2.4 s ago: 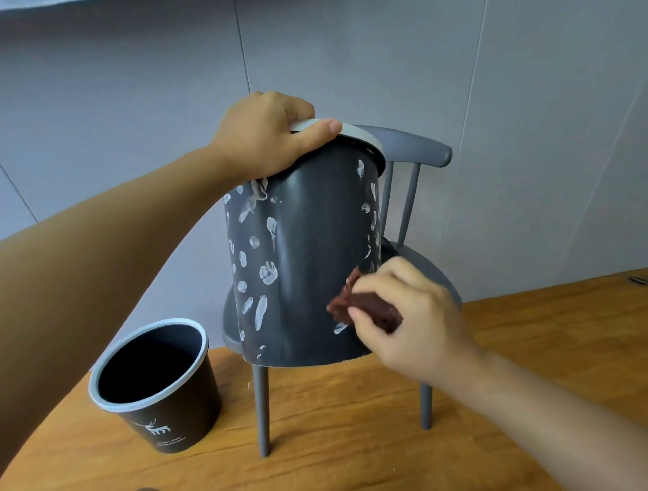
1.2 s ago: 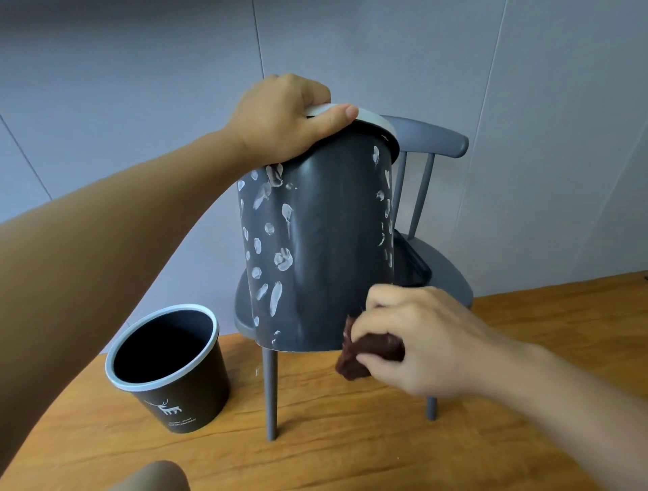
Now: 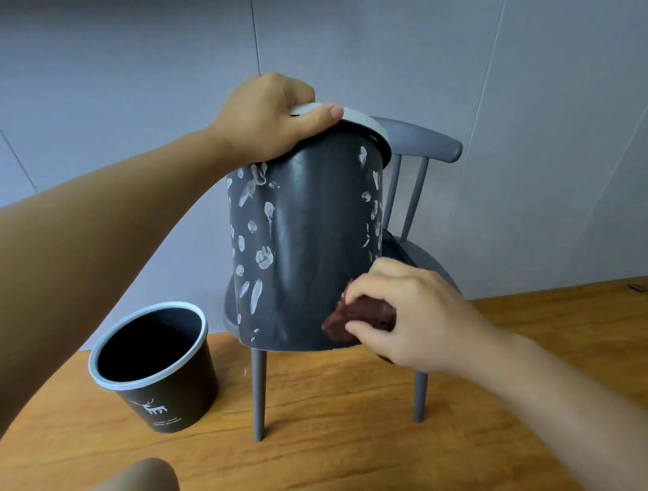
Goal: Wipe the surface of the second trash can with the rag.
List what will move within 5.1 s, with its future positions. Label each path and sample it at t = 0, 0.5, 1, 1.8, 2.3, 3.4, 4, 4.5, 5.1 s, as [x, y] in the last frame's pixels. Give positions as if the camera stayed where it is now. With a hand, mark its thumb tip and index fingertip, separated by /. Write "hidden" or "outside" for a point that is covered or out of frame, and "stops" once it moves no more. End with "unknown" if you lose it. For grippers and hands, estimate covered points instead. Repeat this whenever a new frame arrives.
black trash can with white smears: [306, 231] [310, 237] [309, 238] [297, 241] [300, 246] [329, 248] [325, 251] [327, 256] [329, 257]
dark brown rag: [357, 317] [410, 281] [383, 236] [362, 245] [362, 244] [388, 171] [377, 170] [381, 187] [386, 198]
left hand: [338, 108]/[279, 117] [342, 109]/[283, 119] [339, 110]/[282, 122] [325, 104]/[281, 117] [342, 111]/[290, 121] [354, 107]/[315, 128] [345, 104]/[307, 131] [357, 106]/[323, 136] [359, 107]/[322, 135]
right hand: [348, 327]/[344, 306] [388, 269]/[392, 255] [366, 244]/[376, 220] [357, 242]/[356, 215] [338, 259]/[360, 233] [379, 178]/[394, 149] [368, 177]/[373, 143] [375, 192]/[368, 171] [376, 193]/[364, 184]

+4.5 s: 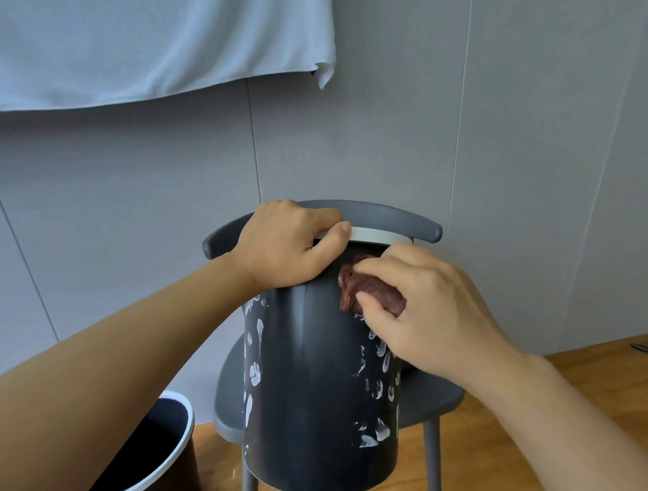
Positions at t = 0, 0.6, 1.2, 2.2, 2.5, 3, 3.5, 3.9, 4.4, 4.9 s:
black trash can with white smears: [321, 358] [324, 359] [326, 355] [317, 347] [323, 348] [322, 350] [320, 341] [314, 334] [316, 335] [310, 327]
dark brown rag: [370, 289] [374, 299] [379, 294] [352, 338] [381, 299] [352, 311] [380, 287] [349, 299] [360, 303] [368, 350]
left hand: [343, 220]/[313, 242] [344, 220]/[313, 242] [355, 223]/[314, 239] [333, 215]/[302, 238] [342, 213]/[311, 237] [343, 215]/[311, 239] [341, 210]/[307, 232] [326, 207]/[294, 229] [332, 209]/[297, 228] [316, 206]/[287, 225]
right hand: [364, 294]/[356, 272] [365, 296]/[353, 285] [369, 300]/[372, 276] [340, 345]/[336, 329] [366, 302]/[369, 282] [342, 312]/[347, 295] [361, 286]/[376, 268] [347, 324]/[342, 285] [349, 314]/[363, 278] [358, 358]/[359, 334]

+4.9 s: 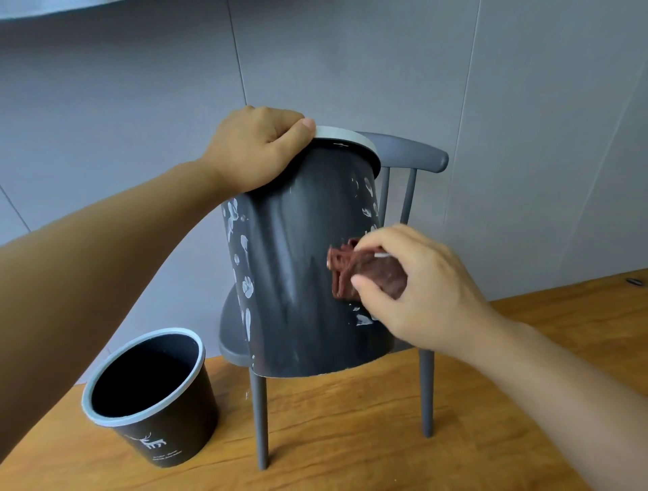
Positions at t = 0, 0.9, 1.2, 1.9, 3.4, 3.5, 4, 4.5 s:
black trash can with white smears: [306, 254] [304, 252] [310, 253] [308, 253] [301, 258] [298, 260] [324, 261] [335, 265]
dark brown rag: [366, 271] [367, 297] [347, 330] [376, 297] [414, 297] [413, 286] [429, 263] [400, 209]
left hand: [307, 120]/[276, 145] [327, 126]/[292, 140] [336, 127]/[294, 140] [331, 126]/[291, 141] [306, 127]/[296, 139] [296, 127]/[283, 141] [338, 125]/[284, 145] [342, 128]/[291, 151]
right hand: [355, 279]/[356, 256] [358, 306]/[358, 284] [339, 344]/[340, 319] [363, 306]/[368, 292] [394, 271]/[396, 269] [394, 258]/[398, 258] [424, 215]/[416, 233] [393, 225]/[403, 194]

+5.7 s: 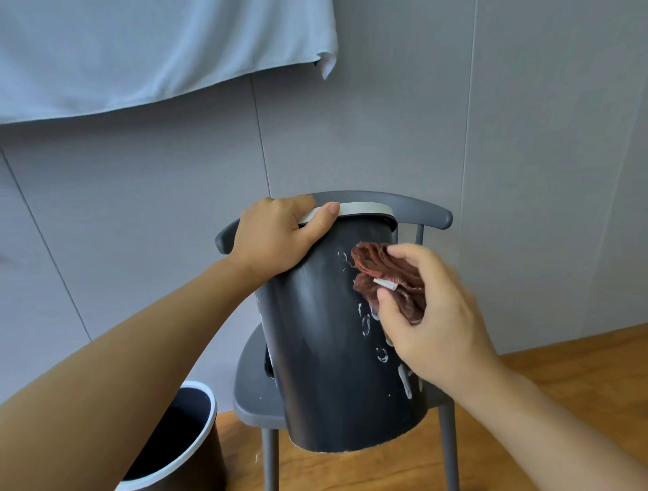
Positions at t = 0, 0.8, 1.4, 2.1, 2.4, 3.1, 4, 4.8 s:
black trash can with white smears: [339, 327] [350, 334] [352, 336] [350, 334] [347, 330] [351, 333] [348, 321] [346, 318]
dark brown rag: [389, 278] [381, 258] [395, 256] [397, 268] [387, 310] [402, 270] [393, 331] [408, 401]
left hand: [332, 205]/[291, 229] [357, 205]/[316, 229] [354, 206]/[317, 231] [369, 215]/[316, 229] [364, 212]/[310, 227] [372, 215]/[316, 229] [367, 207]/[313, 218] [360, 205]/[309, 220]
right hand: [384, 292]/[388, 250] [370, 268]/[380, 235] [390, 268]/[392, 238] [385, 275]/[394, 252] [375, 316]/[379, 294] [391, 272]/[394, 254] [380, 335]/[386, 320] [394, 402]/[400, 390]

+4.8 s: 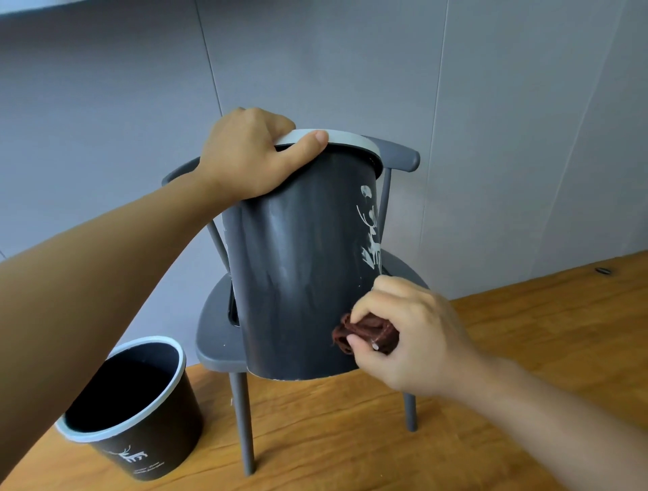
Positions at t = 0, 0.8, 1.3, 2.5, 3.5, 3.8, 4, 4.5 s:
black trash can with white smears: [305, 258] [305, 252] [302, 250] [301, 248] [298, 265] [302, 265] [300, 264] [283, 225]
dark brown rag: [366, 334] [373, 270] [367, 279] [372, 273] [378, 343] [425, 234] [422, 228] [405, 217]
left hand: [317, 132]/[260, 150] [316, 128]/[260, 149] [311, 128]/[254, 151] [303, 129]/[252, 152] [286, 138]/[234, 162] [292, 139]/[239, 160] [290, 132]/[235, 156] [277, 110]/[221, 132]
right hand: [351, 336]/[358, 325] [359, 271]/[363, 260] [352, 279]/[357, 269] [362, 277]/[365, 264] [367, 354]/[374, 335] [409, 228]/[410, 225] [406, 218]/[408, 215] [394, 201]/[395, 201]

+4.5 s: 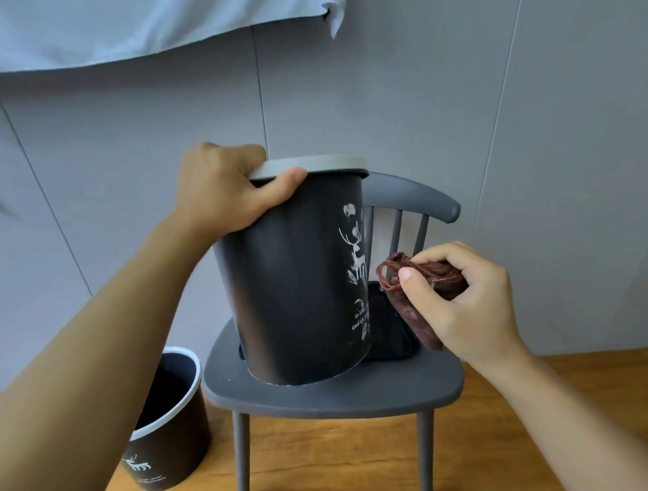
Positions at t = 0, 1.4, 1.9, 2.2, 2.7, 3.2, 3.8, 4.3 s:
black trash can with white smears: [295, 273] [294, 293] stops
dark brown rag: [420, 290] [382, 312] [376, 338] [380, 345] [374, 314] [385, 312] [391, 347] [383, 359]
left hand: [294, 165]/[237, 184] [282, 226]/[272, 232] [377, 343]/[373, 321] [387, 342]/[371, 337] [357, 301]/[352, 313] [387, 313]/[351, 312] [344, 336]/[362, 310] [346, 349]/[373, 322]
right hand: [409, 270]/[411, 269] [364, 302]/[369, 289] [353, 366]/[359, 298] [353, 383]/[358, 292] [403, 285]/[418, 308] [429, 303]/[416, 289] [423, 307]/[397, 294] [399, 375]/[388, 336]

